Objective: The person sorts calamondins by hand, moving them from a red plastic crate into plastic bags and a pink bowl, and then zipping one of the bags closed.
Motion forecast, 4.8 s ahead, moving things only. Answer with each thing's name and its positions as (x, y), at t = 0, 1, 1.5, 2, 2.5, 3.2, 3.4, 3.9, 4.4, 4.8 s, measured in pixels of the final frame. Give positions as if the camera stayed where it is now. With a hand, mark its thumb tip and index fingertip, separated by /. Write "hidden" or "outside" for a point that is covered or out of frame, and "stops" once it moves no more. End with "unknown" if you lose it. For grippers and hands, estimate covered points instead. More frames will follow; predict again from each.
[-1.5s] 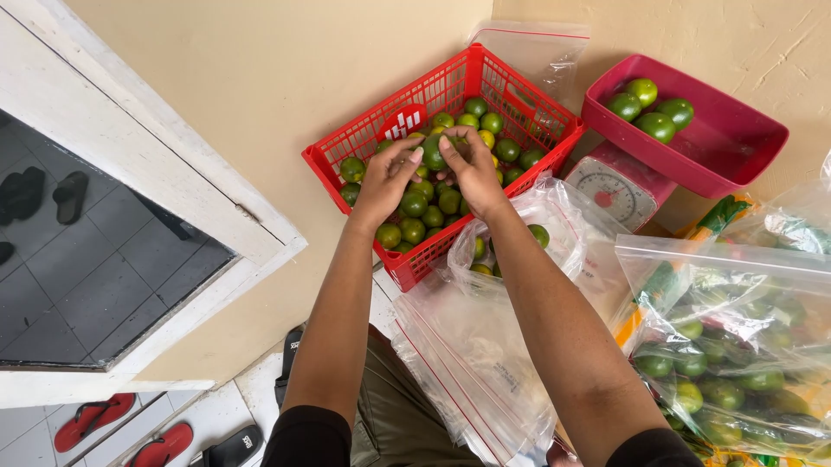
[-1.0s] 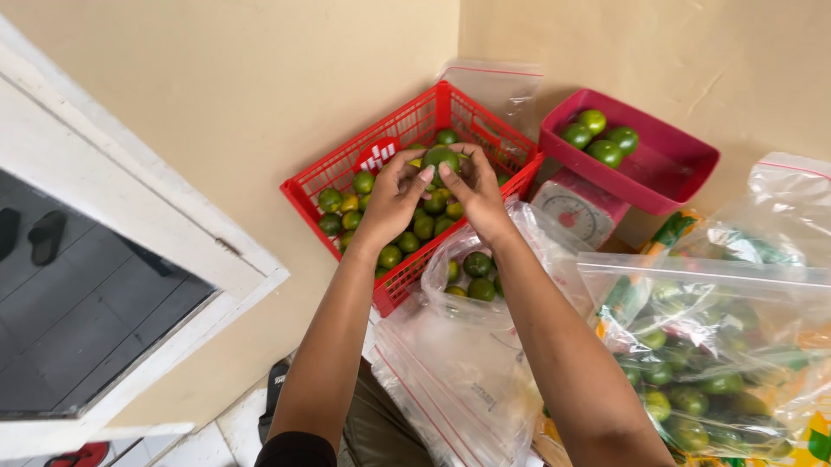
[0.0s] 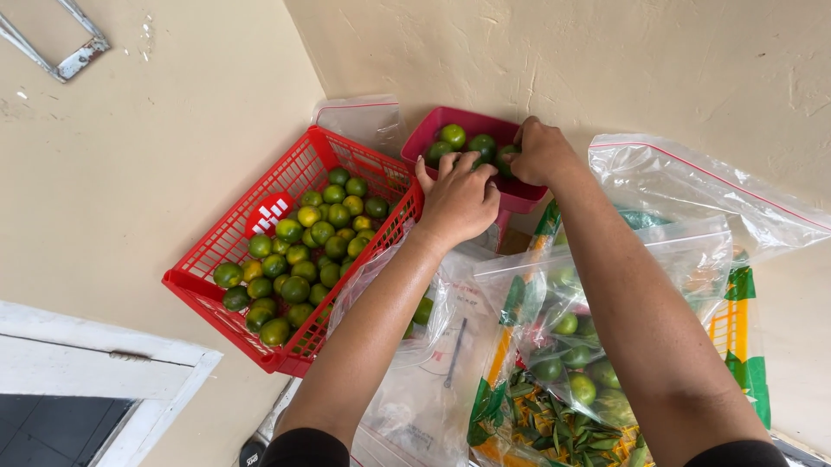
green-yellow calamondin: hidden hidden hidden (309, 257) (272, 226) (286, 229) stops
left hand: (490, 189)/(494, 175) (365, 214)/(367, 194) (316, 263)/(308, 253) (319, 268)/(305, 251) (294, 232)/(266, 208) (300, 235)/(283, 205) (304, 235)/(281, 206) (298, 233)/(288, 209) (301, 233)/(284, 208) (287, 224)/(284, 205)
right hand: (510, 157)/(522, 145) (360, 148)/(362, 152) (337, 265)/(325, 245) (344, 267)/(328, 244) (314, 197)/(319, 218) (311, 191)/(324, 236) stops

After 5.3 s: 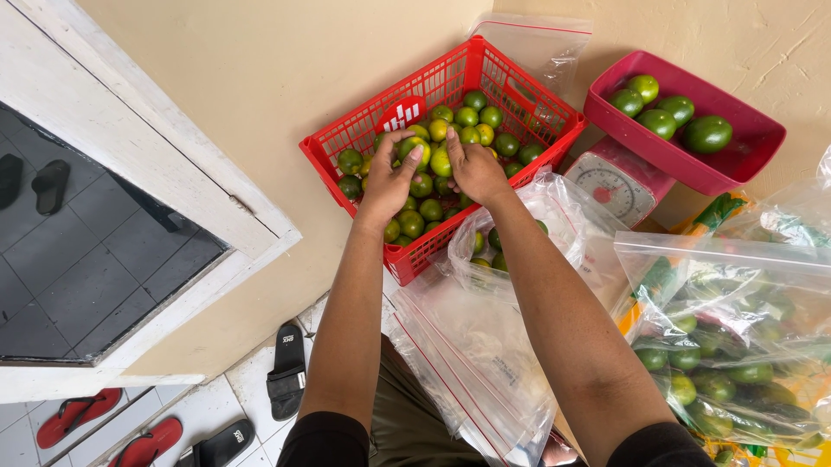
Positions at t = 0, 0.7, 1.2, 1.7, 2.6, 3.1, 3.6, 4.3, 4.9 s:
green-yellow calamondin: (413, 152) (413, 166) (416, 172) hidden hidden hidden hidden hidden hidden
yellow-green calamondin: (441, 161) (440, 160) (444, 164) (434, 160) (531, 123) (690, 123) (697, 143) stops
left hand: (418, 146)/(414, 132) (411, 158)/(418, 148) (429, 171)/(424, 156) (425, 158)/(431, 145) (511, 137)/(515, 106) (639, 178)/(662, 131) (595, 156)/(640, 120) (578, 153)/(627, 112) (581, 156)/(617, 110)
right hand: (451, 127)/(446, 176) (451, 132)/(446, 174) (464, 133)/(449, 165) (456, 129)/(436, 152) (520, 126)/(527, 113) (673, 126)/(690, 113) (683, 126)/(683, 129) (734, 113)/(706, 112) (641, 109)/(651, 99)

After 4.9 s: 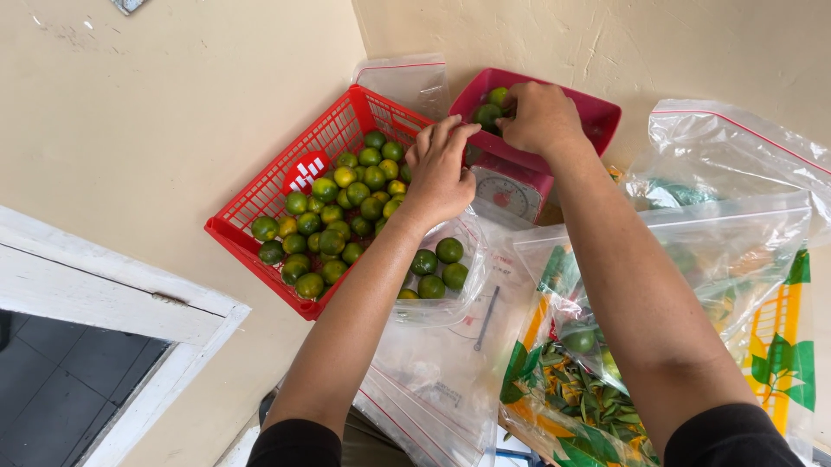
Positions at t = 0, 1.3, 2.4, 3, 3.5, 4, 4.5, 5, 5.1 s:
green calamondin: (488, 117) (397, 191) (413, 258) hidden hidden hidden hidden hidden hidden
green calamondin: (507, 131) (507, 131) (507, 131) (510, 108) (498, 97) (427, 152) (394, 199) (409, 275) (409, 280)
left hand: (461, 177)/(478, 131) (387, 199)/(392, 185) (376, 266)/(390, 243) (471, 144)/(475, 124) (473, 136)/(471, 118) (416, 150)/(423, 125) (383, 197)/(393, 173) (384, 270)/(386, 258) (382, 277)/(389, 256)
right hand: (501, 123)/(509, 112) (394, 203)/(389, 176) (403, 258)/(400, 251) (499, 113)/(521, 99) (487, 111)/(509, 94) (451, 118)/(450, 141) (391, 200)/(397, 187) (414, 281)/(409, 253) (418, 284)/(410, 262)

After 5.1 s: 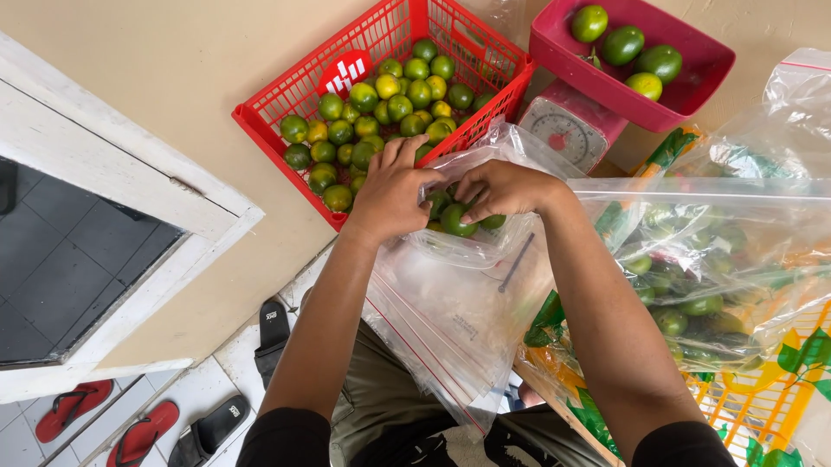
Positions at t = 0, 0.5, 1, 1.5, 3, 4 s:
light green calamondin: (588, 22) (588, 22) (588, 22) (588, 22) (497, 77) (465, 202)
left hand: (429, 209)/(440, 187) (411, 209)/(446, 161) (446, 176)/(466, 141) (526, 89)/(548, 41) (487, 74)/(495, 48) (452, 147)/(455, 137)
right hand: (465, 224)/(457, 199) (460, 217)/(455, 195) (462, 171)/(458, 156) (573, 34)/(571, 36) (526, 43)/(510, 43) (463, 201)/(467, 193)

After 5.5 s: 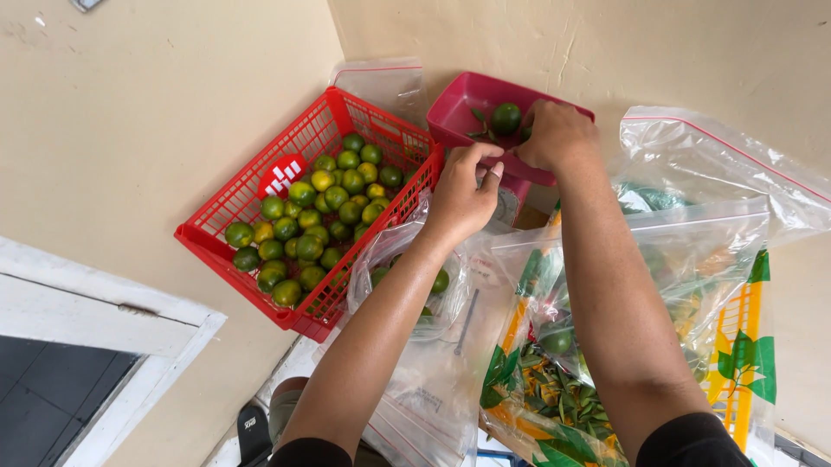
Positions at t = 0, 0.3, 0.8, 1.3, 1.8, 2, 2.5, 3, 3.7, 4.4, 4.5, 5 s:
large dark green calamondin: (541, 123) (541, 123) (541, 123) (541, 123) (541, 123) (541, 123) (541, 123) (541, 123) (541, 123) (514, 141) (508, 129) (450, 146)
yellow-green calamondin: hidden (521, 146) (518, 142) (463, 149) (416, 183) (407, 193) (392, 257) (391, 250) (383, 254) (375, 258) stops
left hand: (499, 166)/(500, 153) (505, 169)/(507, 155) (496, 166)/(497, 154) (451, 149)/(453, 136) (404, 180)/(408, 161) (398, 188)/(401, 173) (371, 221)/(378, 207) (372, 221)/(378, 211) (420, 185)/(424, 170) (491, 149)/(492, 137) (483, 143)/(480, 128) (433, 138)/(439, 125)
right hand: (526, 148)/(526, 128) (535, 156)/(530, 133) (522, 151)/(528, 132) (459, 177)/(465, 129) (413, 191)/(410, 160) (402, 196)/(401, 170) (395, 274)/(385, 252) (401, 257)/(386, 237) (448, 168)/(443, 149) (527, 154)/(527, 127) (514, 149)/(519, 118) (451, 175)/(458, 121)

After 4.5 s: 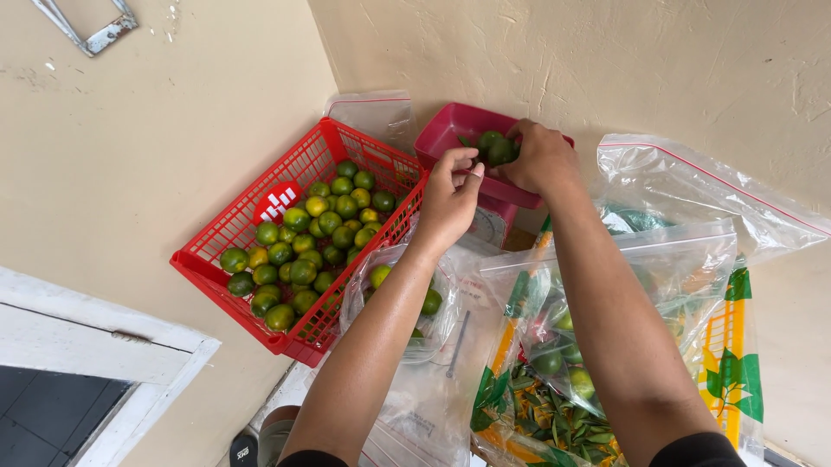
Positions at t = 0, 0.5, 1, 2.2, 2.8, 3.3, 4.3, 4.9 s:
large dark green calamondin: (501, 152) (445, 169) (409, 189) (389, 315) (414, 329) stops
dark green calamondin: (488, 140) (488, 140) (488, 140) (488, 140) (488, 140) (488, 140) (478, 151) (424, 208)
small clear plastic bag: (400, 302) (400, 302) (400, 302) (386, 309) (382, 310) (384, 314) (390, 324) (390, 324)
left hand: (477, 165)/(474, 151) (430, 161)/(436, 148) (394, 178)/(407, 162) (375, 288)/(376, 271) (389, 288)/(396, 275) (396, 263)/(403, 235) (450, 198)/(446, 176) (411, 210)/(415, 184)
right hand: (507, 170)/(511, 140) (448, 195)/(453, 145) (407, 190)/(408, 158) (410, 320)/(398, 294) (421, 289)/(406, 283) (419, 246)/(416, 237) (474, 169)/(482, 132) (441, 197)/(429, 183)

